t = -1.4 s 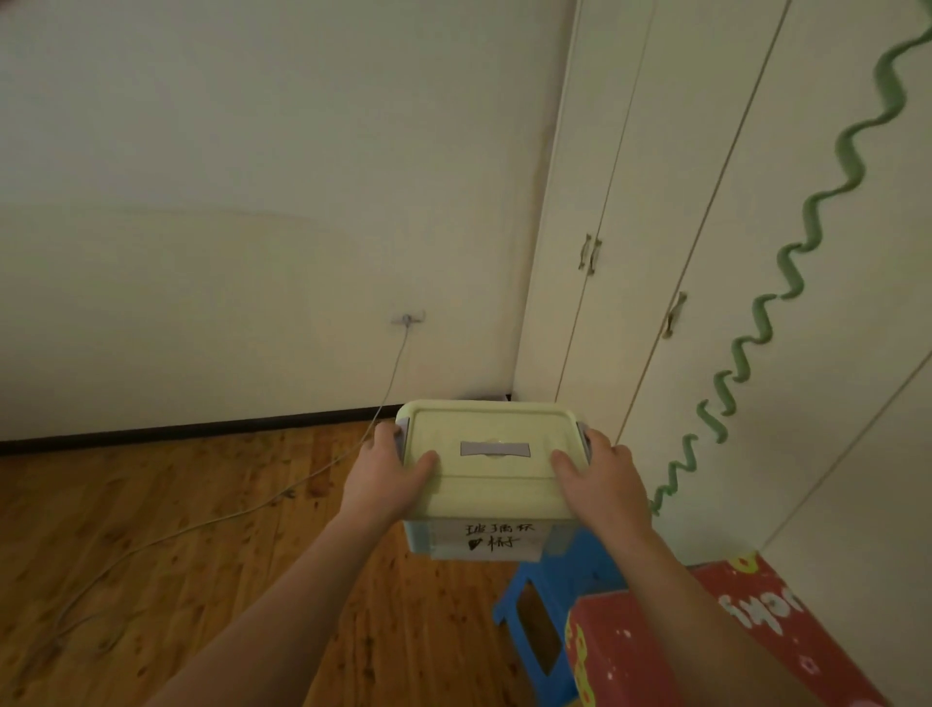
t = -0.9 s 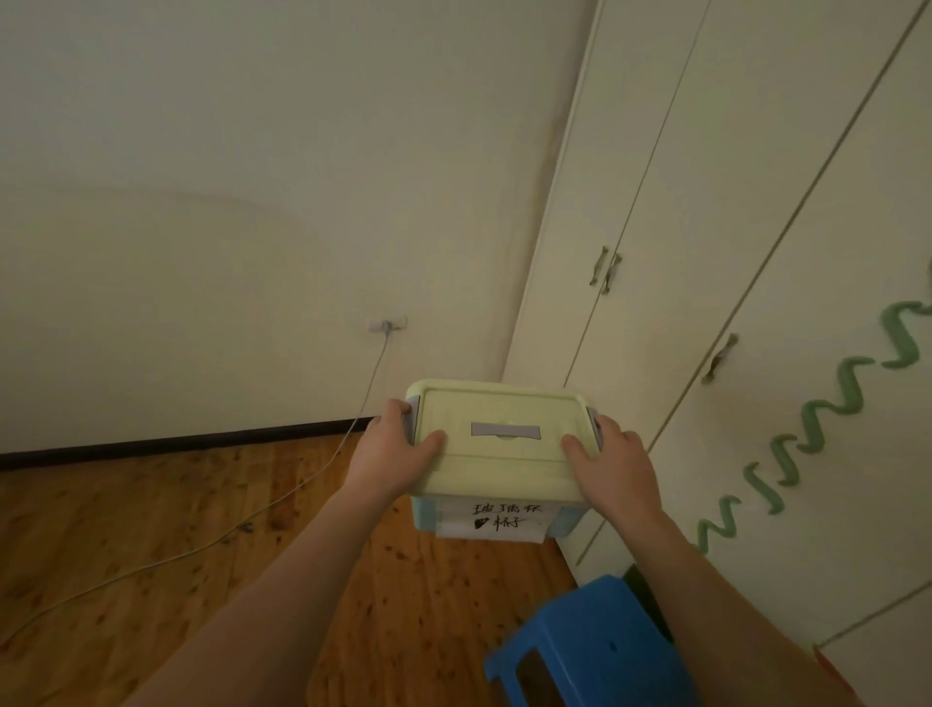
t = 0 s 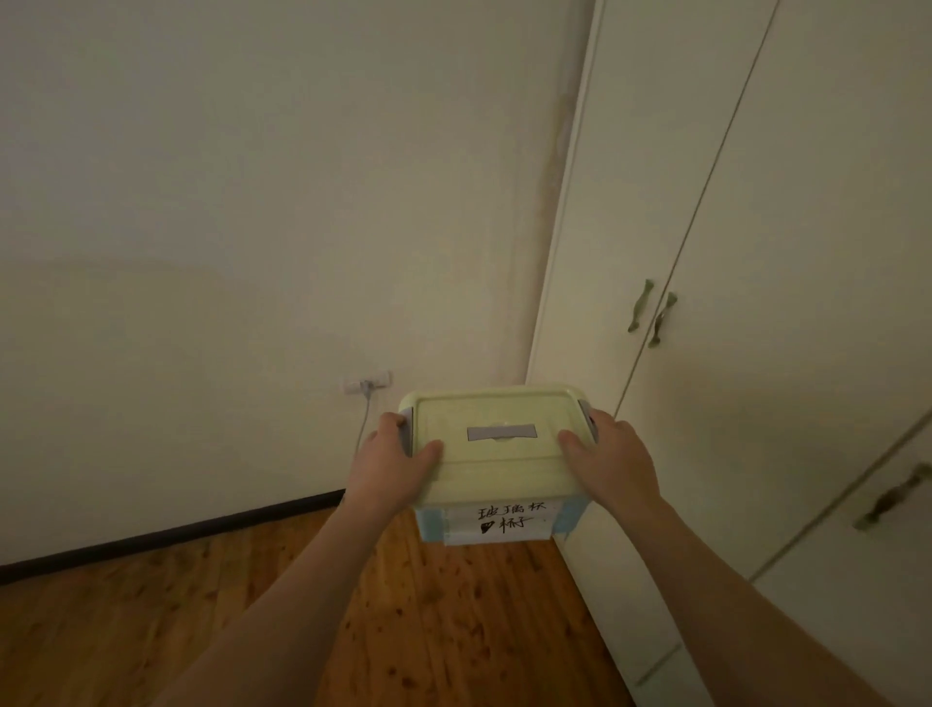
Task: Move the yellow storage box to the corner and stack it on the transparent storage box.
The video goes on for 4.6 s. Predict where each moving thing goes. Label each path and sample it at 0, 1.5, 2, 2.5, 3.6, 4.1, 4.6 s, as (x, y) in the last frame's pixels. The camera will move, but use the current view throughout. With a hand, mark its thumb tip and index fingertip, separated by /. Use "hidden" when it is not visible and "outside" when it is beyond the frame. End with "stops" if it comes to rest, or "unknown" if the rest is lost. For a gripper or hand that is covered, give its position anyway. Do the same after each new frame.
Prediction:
yellow-lidded storage box with label: (498, 459) (479, 338) (487, 372) (479, 424) (475, 455) stops
left hand: (438, 436)/(403, 415) (449, 332)/(430, 325) (462, 371)/(443, 365) (459, 425)/(443, 418) (457, 456)/(440, 447) stops
right hand: (565, 425)/(586, 404) (516, 330)/(527, 319) (517, 365)/(524, 354) (505, 420)/(512, 411) (498, 449)/(505, 439) stops

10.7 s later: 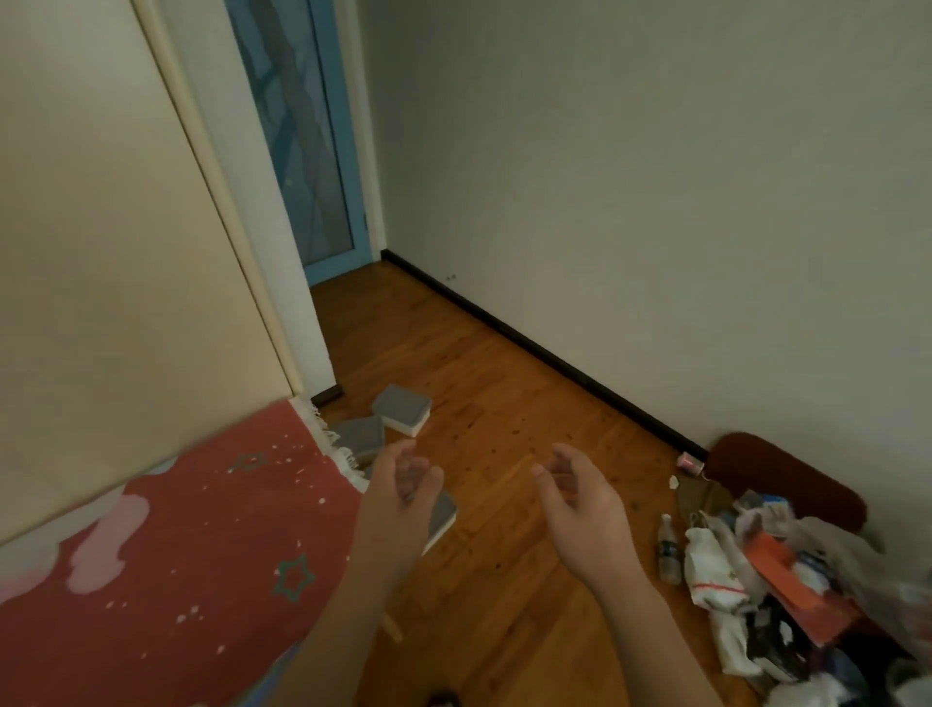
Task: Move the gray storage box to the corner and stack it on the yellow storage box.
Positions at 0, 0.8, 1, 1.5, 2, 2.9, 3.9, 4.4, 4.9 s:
gray-lidded storage box: (438, 518) (438, 518) (438, 518) (438, 518) (438, 518) (438, 518) (421, 517) (417, 496) (420, 425)
left hand: (436, 466)/(420, 439) (436, 347)/(421, 342) (441, 340)/(425, 337) (429, 344)/(414, 345) (398, 381)/(386, 379) (396, 487)/(385, 492) (399, 522)/(392, 528) (397, 508)/(384, 509) (395, 436)/(374, 435)
right hand: (536, 464)/(552, 434) (487, 332)/(490, 325) (485, 320)/(485, 313) (463, 321)/(460, 317) (429, 354)/(427, 347) (424, 467)/(423, 459) (431, 492)/(433, 483) (431, 472)/(430, 462) (441, 397)/(437, 385)

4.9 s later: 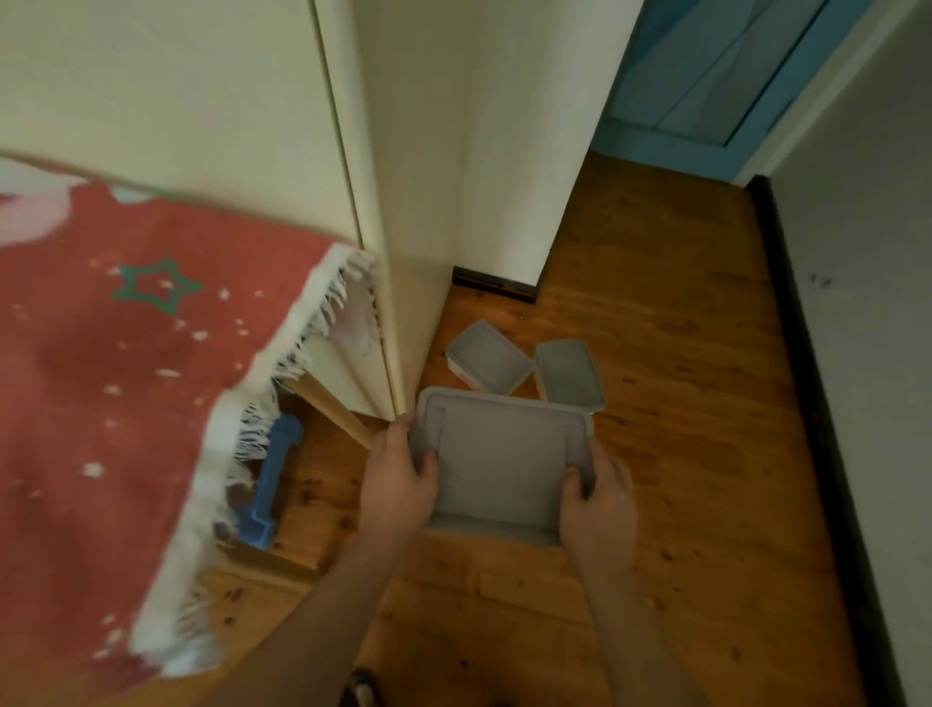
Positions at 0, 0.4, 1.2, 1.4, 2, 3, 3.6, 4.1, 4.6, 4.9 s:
gray-lidded storage box: (501, 465) (564, 403) hidden hidden hidden hidden hidden hidden hidden hidden
left hand: (432, 449)/(413, 413) (415, 369)/(383, 300) unknown
right hand: (573, 470)/(593, 439) (720, 420)/(747, 359) unknown

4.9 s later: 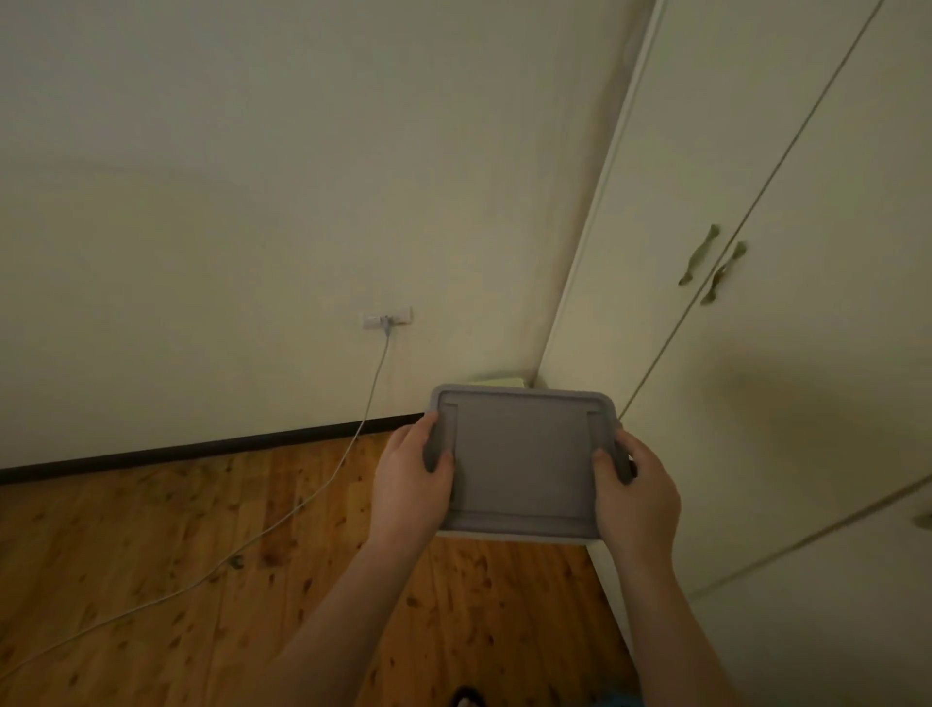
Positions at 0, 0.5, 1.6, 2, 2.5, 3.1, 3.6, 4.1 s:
gray-lidded storage box: (521, 462) (534, 356) (525, 303) (513, 343) (502, 375) stops
left hand: (446, 442)/(428, 398) (474, 352)/(466, 327) (487, 307)/(486, 295) (482, 347)/(479, 334) (477, 378)/(473, 365) stops
right hand: (603, 448)/(617, 424) (585, 354)/(595, 338) (559, 302)/(557, 294) (542, 337)/(544, 330) (526, 370)/(532, 360) stops

